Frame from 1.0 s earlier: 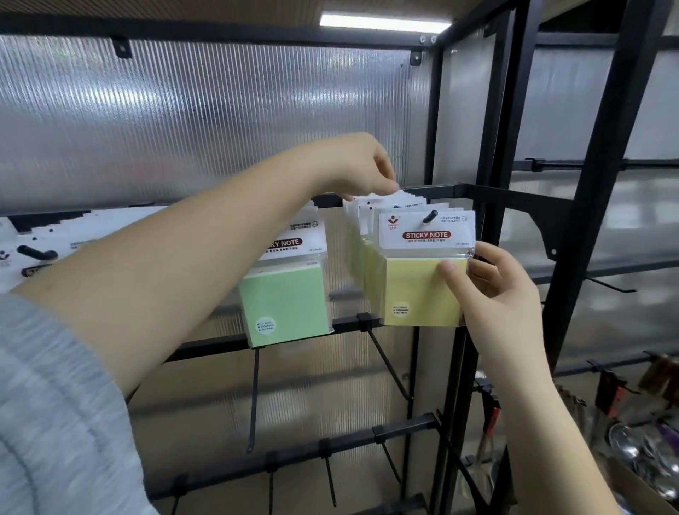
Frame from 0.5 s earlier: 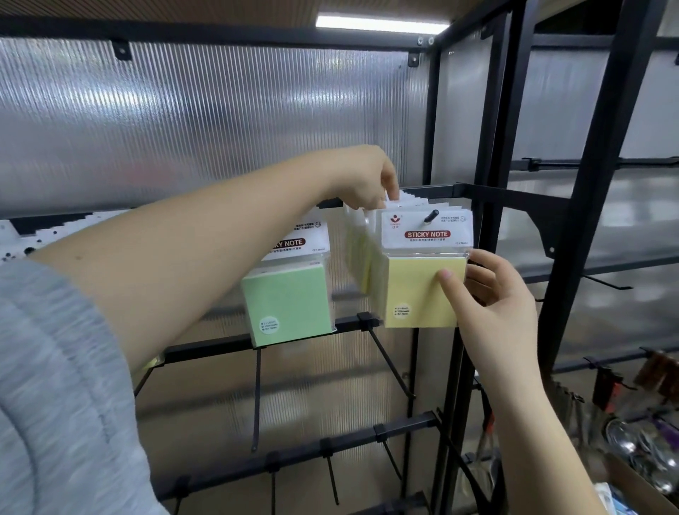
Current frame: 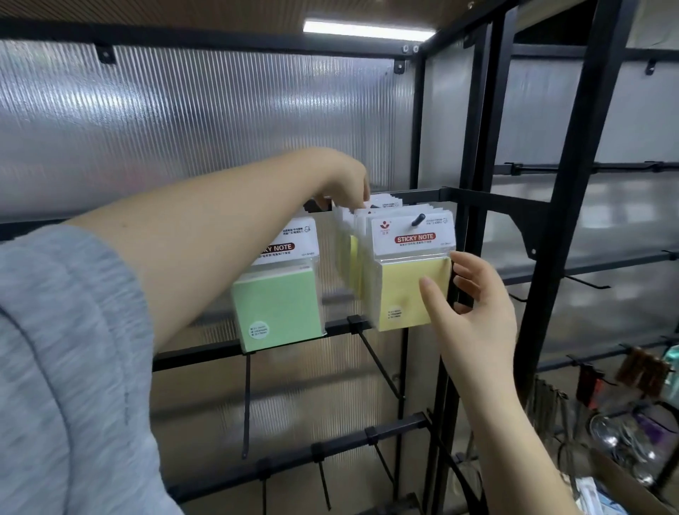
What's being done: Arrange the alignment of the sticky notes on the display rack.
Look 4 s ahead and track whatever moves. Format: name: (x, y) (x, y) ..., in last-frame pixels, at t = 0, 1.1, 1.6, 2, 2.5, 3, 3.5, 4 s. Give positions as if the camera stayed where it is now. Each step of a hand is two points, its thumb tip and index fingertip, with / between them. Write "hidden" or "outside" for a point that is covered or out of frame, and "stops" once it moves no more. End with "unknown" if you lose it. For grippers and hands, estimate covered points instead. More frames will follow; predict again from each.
left hand: (366, 205)/(366, 197) (339, 205)/(340, 208) (366, 197)/(366, 200) (377, 206)/(382, 206) (374, 201)/(372, 198) (304, 186)/(314, 192) (280, 259)/(254, 206) (253, 257)/(233, 202)
right hand: (426, 277)/(448, 247) (426, 274)/(446, 238) (421, 279)/(444, 236) (374, 299)/(423, 237) (382, 304)/(428, 237) (390, 314)/(395, 279) (379, 300)/(395, 239) (365, 314)/(385, 258)

